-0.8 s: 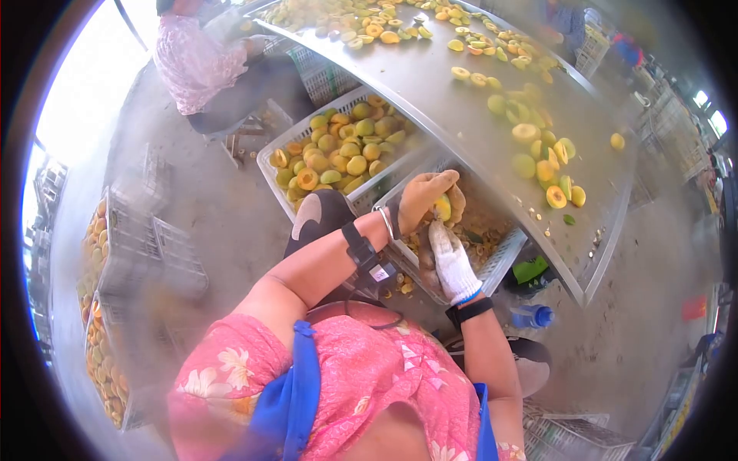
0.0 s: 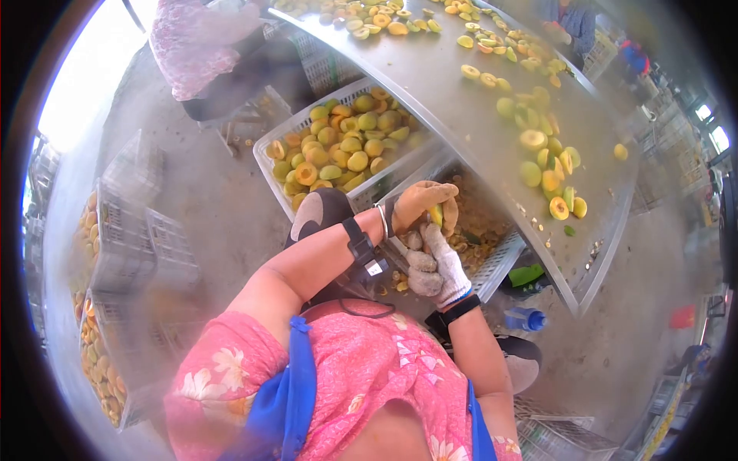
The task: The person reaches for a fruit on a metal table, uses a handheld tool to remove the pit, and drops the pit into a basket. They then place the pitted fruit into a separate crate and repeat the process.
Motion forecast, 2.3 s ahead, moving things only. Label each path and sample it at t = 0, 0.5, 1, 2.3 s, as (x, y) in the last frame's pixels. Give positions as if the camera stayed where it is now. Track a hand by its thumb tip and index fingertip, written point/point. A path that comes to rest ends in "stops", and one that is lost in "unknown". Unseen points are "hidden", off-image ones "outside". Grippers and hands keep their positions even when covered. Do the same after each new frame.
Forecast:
yellow-green fruit half: (436, 214) (410, 161) hidden hidden
small metal pitting tool: (429, 222) (424, 209) (445, 230) (520, 219)
fruit pit with yellow flesh: hidden (432, 205) (447, 222) hidden
left hand: (454, 188)/(449, 218) (399, 139)/(413, 144) (413, 117)/(409, 104) (515, 212)/(527, 185)
right hand: (433, 225)/(417, 242) (435, 216)/(417, 229) (435, 242)/(439, 246) (509, 234)/(507, 228)

